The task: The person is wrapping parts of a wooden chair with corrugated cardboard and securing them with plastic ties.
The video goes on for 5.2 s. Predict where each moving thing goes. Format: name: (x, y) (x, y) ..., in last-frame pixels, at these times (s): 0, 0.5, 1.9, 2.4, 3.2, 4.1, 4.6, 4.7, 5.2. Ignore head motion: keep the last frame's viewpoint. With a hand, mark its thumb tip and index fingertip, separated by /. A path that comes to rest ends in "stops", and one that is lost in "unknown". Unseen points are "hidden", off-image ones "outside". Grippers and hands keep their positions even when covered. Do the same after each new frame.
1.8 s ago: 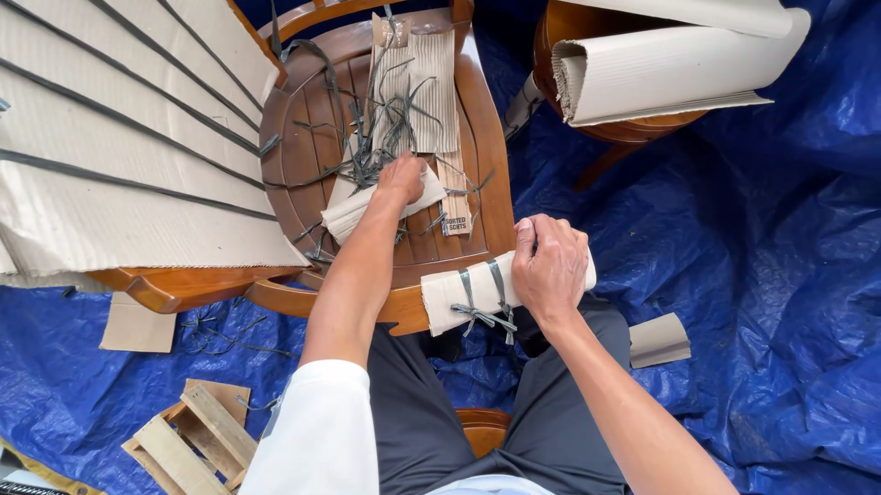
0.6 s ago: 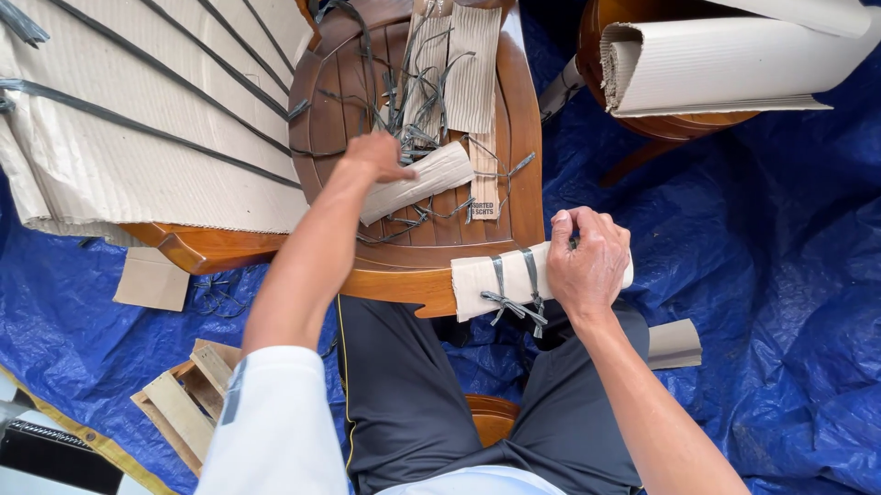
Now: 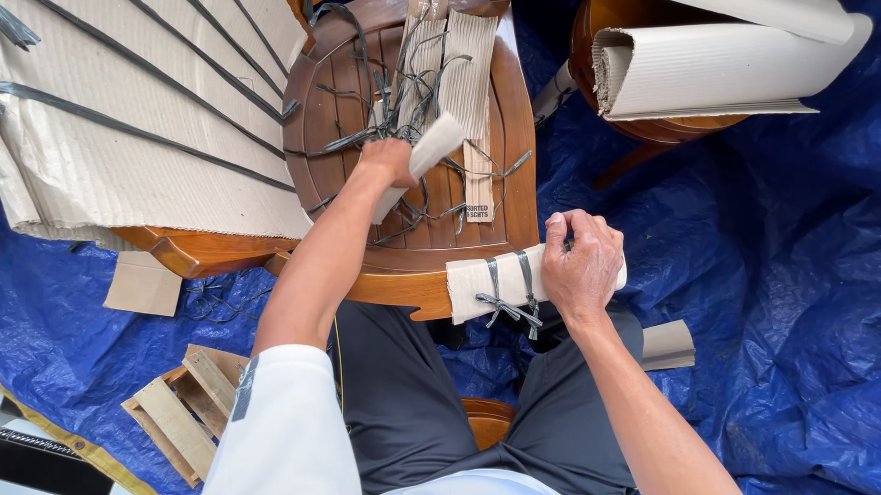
long corrugated cardboard strip: (420, 76) (420, 76) (427, 109) (481, 167) (388, 279) (373, 277) stops
short folded cardboard piece: (413, 165) (417, 193) stops
gray plastic tie: hidden hidden (355, 100) (358, 231) (166, 386) (329, 324) (331, 321) (332, 325) (339, 311)
left hand: (411, 188)/(400, 163) (381, 78)/(383, 73) (389, 131)/(384, 122) (431, 259)/(428, 257) (161, 410)/(182, 401) (341, 314)/(312, 277) (332, 306)/(316, 276) (338, 307)/(312, 279) (317, 313)/(306, 278)
right hand: (554, 214)/(555, 229) (553, 212)/(551, 224) (547, 219)/(549, 221) (491, 172)/(480, 176) (387, 288)/(374, 255) (361, 328)/(375, 270) (357, 318)/(378, 283) (360, 316)/(382, 284) (364, 310)/(379, 280)

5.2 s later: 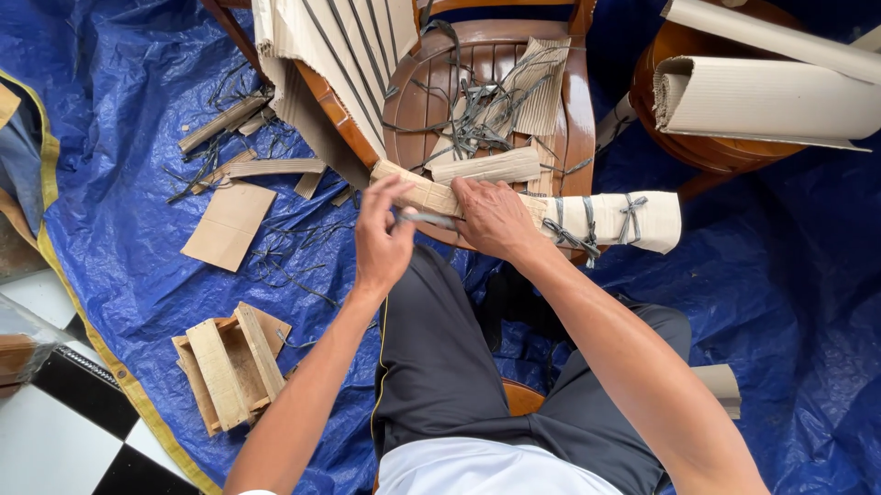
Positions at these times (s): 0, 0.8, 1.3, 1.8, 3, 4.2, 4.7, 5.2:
gray plastic tie: (427, 217) (445, 235) (448, 238) (450, 242) (436, 231) (443, 229) (435, 204) (427, 187)
left hand: (409, 216)/(409, 182) (434, 189)/(428, 190) (439, 195)/(429, 188) (436, 197)/(450, 204) (430, 212)/(430, 202) (416, 207)/(431, 197) (424, 209)/(433, 213) (427, 202)/(422, 221)
right hand: (447, 222)/(465, 197) (443, 224)/(466, 202) (452, 225)/(469, 201) (452, 225)/(470, 206) (438, 223)/(463, 198) (438, 175)/(447, 176) stops

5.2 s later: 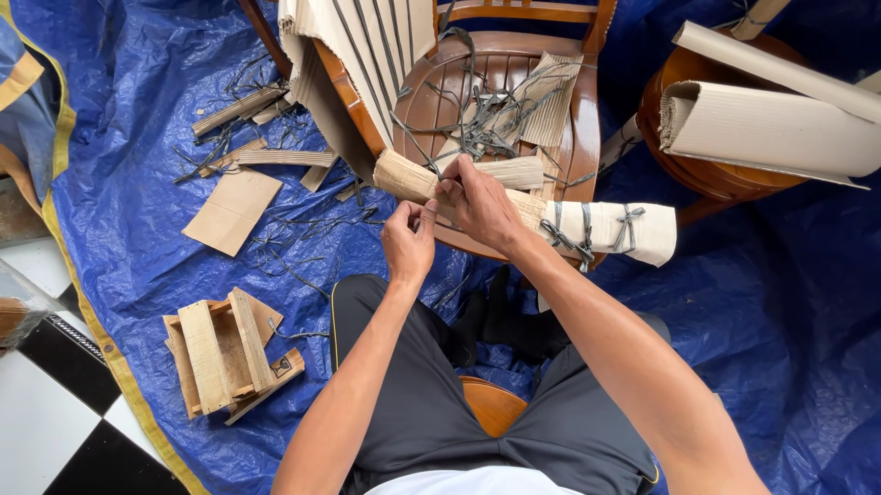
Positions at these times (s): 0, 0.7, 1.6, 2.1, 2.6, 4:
gray plastic tie: (435, 186) (441, 186) (439, 185) (441, 186) (444, 186) (447, 214)
left hand: (434, 200)/(427, 219) (442, 197)/(433, 200) (443, 197)/(436, 197) (445, 199)/(435, 200) (447, 202)/(437, 203) (434, 209)/(446, 184)
right hand: (446, 182)/(451, 175) (448, 185)/(454, 176) (450, 188)/(450, 179) (452, 189)/(450, 179) (455, 183)/(455, 177) (450, 202)/(450, 211)

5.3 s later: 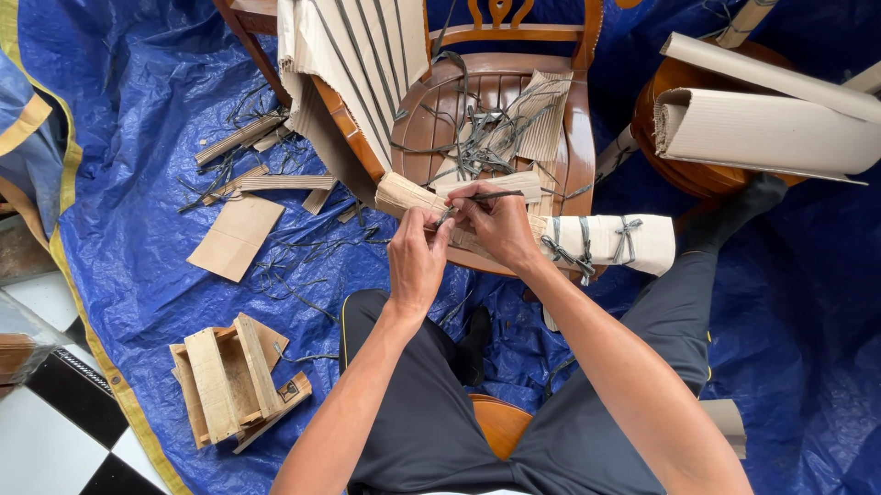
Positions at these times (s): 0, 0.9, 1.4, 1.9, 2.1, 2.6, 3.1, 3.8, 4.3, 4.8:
gray plastic tie: (452, 212) (454, 213) (450, 221) (444, 219) (437, 231) (446, 221) (446, 222) (447, 224) (446, 225) (455, 220)
left hand: (452, 221)/(435, 223) (423, 233)/(443, 244) (423, 233)/(439, 245) (432, 242)/(443, 257) (456, 225)/(445, 235) (439, 223)/(438, 200) (445, 228)/(439, 200) (441, 216)/(447, 202) (428, 236)/(422, 233) (431, 219)/(421, 216)
right hand: (457, 202)/(450, 200) (468, 164)/(465, 191) (452, 199)/(463, 206) (451, 215)/(446, 212) (450, 221)/(448, 216) (448, 217)/(455, 226) (449, 220)/(445, 227) (454, 223)/(459, 213) (463, 203)/(470, 203) (486, 175)/(491, 170)

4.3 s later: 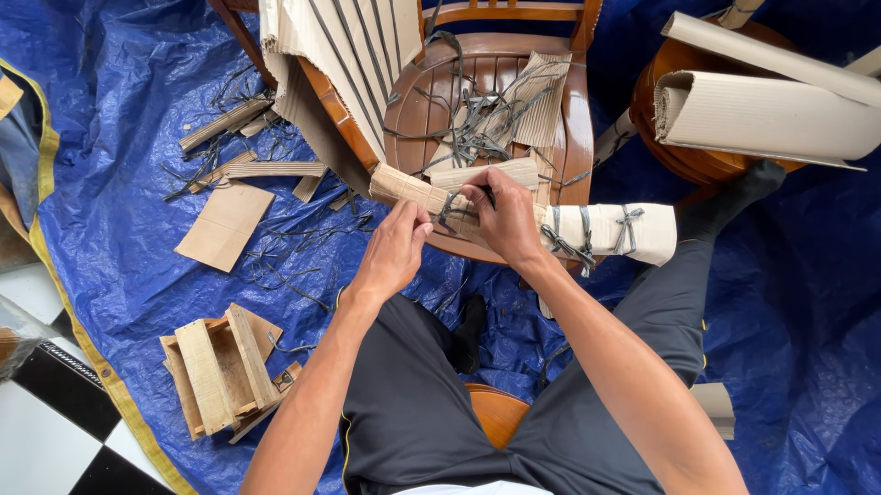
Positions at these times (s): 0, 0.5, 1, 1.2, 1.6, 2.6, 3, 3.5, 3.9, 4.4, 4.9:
long corrugated cardboard strip: (456, 209) (456, 209) (467, 197) (473, 187) (466, 186) (450, 210) (465, 213) stops
gray plastic tie: hidden hidden hidden (471, 145) (462, 123) (613, 72) (530, 157) (527, 188) (527, 200) (530, 209) (526, 211)
left hand: (428, 224)/(421, 222) (432, 207)/(421, 204) (448, 134)/(441, 145) (458, 135)/(450, 145) (458, 145)/(453, 153) (405, 198)/(394, 182) (440, 238)/(432, 233) (483, 226)/(487, 221) (501, 249)/(498, 236) (534, 253)/(536, 254) (524, 254)/(516, 252)
right hand: (464, 191)/(470, 191) (487, 161)/(492, 156) (502, 149)/(499, 152) (467, 151)/(464, 151) (458, 128)/(460, 122) (608, 83)/(601, 93) (531, 152)/(534, 157) (529, 186)/(524, 185) (526, 199)/(526, 195) (531, 216)/(525, 208) (521, 207)/(527, 211)

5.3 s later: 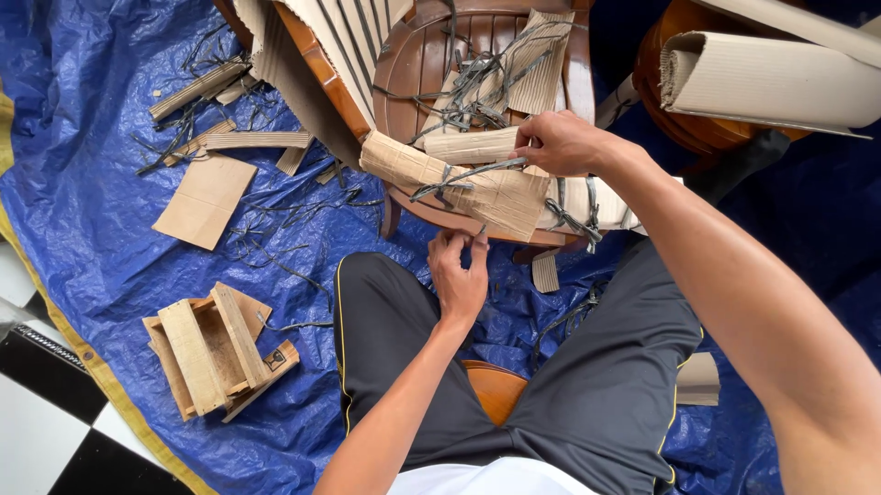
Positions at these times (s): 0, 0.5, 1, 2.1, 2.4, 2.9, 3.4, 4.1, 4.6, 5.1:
gray plastic tie: (485, 227) (501, 194) (504, 194) (498, 193) (499, 181) (499, 197) (502, 190) (501, 196) (500, 193) (502, 202)
left hand: (483, 236)/(475, 246) (495, 214)/(485, 210) (502, 234)/(506, 222) (508, 186)/(501, 177) (481, 183)/(486, 174) (490, 203)/(490, 184) (490, 209)/(485, 207) (484, 224)/(488, 235) stops
right hand: (511, 159)/(520, 157) (512, 166)/(522, 166) (511, 213)/(519, 205) (497, 203)/(498, 199) (499, 193)/(496, 199) (507, 220)/(505, 204) (516, 190)/(517, 181) (518, 155)/(525, 162) (512, 176)/(523, 175) (508, 195)/(514, 191)

